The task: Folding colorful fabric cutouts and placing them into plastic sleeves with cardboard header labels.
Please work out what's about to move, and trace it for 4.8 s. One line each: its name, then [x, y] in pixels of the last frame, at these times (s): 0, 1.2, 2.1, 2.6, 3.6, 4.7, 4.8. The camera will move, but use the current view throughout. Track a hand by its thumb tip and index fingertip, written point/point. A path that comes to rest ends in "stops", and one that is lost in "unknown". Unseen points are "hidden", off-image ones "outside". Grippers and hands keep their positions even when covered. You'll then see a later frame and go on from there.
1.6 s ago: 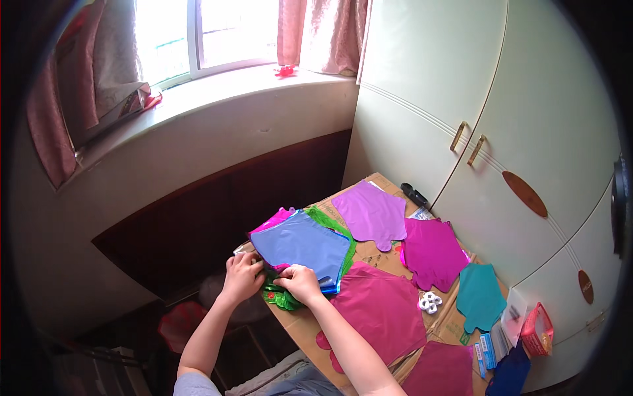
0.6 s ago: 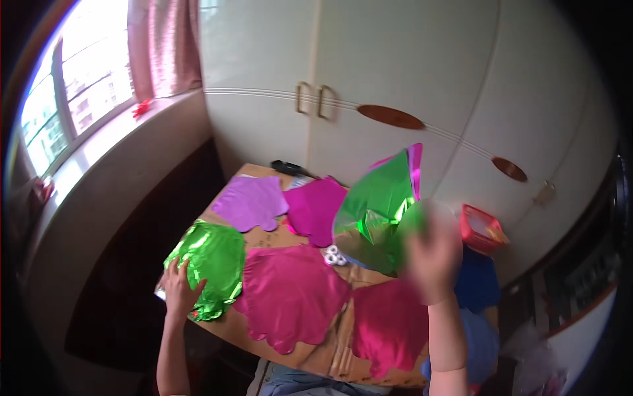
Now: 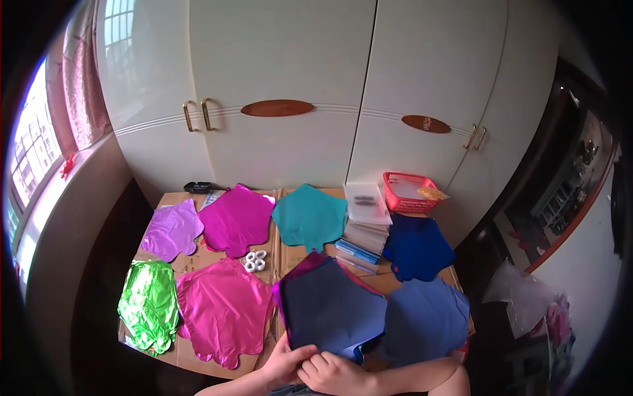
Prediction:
stack of foil cutouts with blue top sheet: [331, 309] [324, 338] [322, 344] [320, 346] [316, 344] [323, 346] [323, 339]
dark pink foil cutout: [309, 264] [309, 264] [267, 338] hidden hidden hidden hidden
left hand: [313, 348]/[311, 330] outside [329, 393]/outside [320, 383]/[337, 392] [314, 377]/[339, 386] [325, 388]/[334, 394] [327, 384]/[334, 390]
right hand: [312, 370]/[315, 368] [343, 316]/[349, 286] [304, 290]/[307, 286] [314, 286]/[321, 287] [309, 286]/[314, 289] [319, 290]/[325, 291] [320, 283]/[326, 282]

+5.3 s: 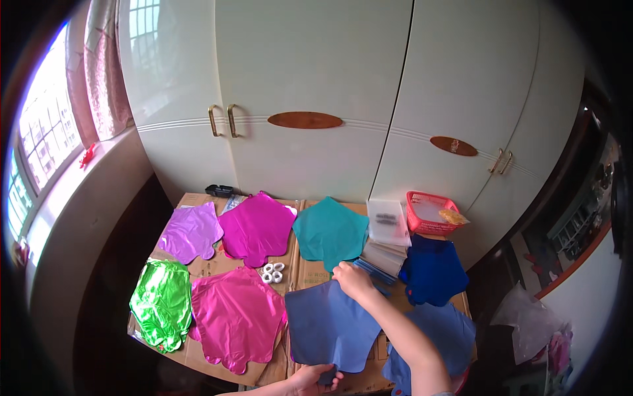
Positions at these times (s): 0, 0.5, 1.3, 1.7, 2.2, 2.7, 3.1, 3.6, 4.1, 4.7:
left hand: [331, 365]/[336, 366] [331, 364]/[336, 367] [305, 338]/[296, 331] [300, 311]/[287, 307] [306, 316]/[298, 310] [302, 316]/[292, 310] [302, 316]/[295, 313] [319, 325]/[314, 317] [303, 313]/[293, 306] [307, 314]/[299, 315]
right hand: [334, 276]/[340, 275] [324, 311]/[324, 298] [323, 320]/[321, 301] [321, 321]/[319, 300] [320, 322]/[319, 298] [317, 322]/[317, 299] [317, 323]/[317, 295] [317, 322]/[325, 313] [317, 317]/[312, 298] [316, 317]/[316, 294]

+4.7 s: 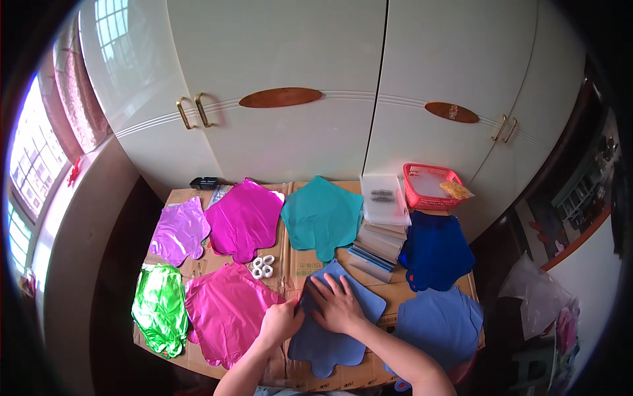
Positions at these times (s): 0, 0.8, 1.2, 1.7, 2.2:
dark pink foil cutout: hidden [312, 296] [313, 328] [316, 323] [316, 323]
left hand: [302, 308]/[294, 309] [321, 317]/[312, 310] [320, 317]/[315, 303] [312, 331]/[314, 288] [313, 332]/[318, 290]
right hand: [313, 310]/[310, 285] [323, 300]/[327, 294] [326, 294]/[329, 291] stops

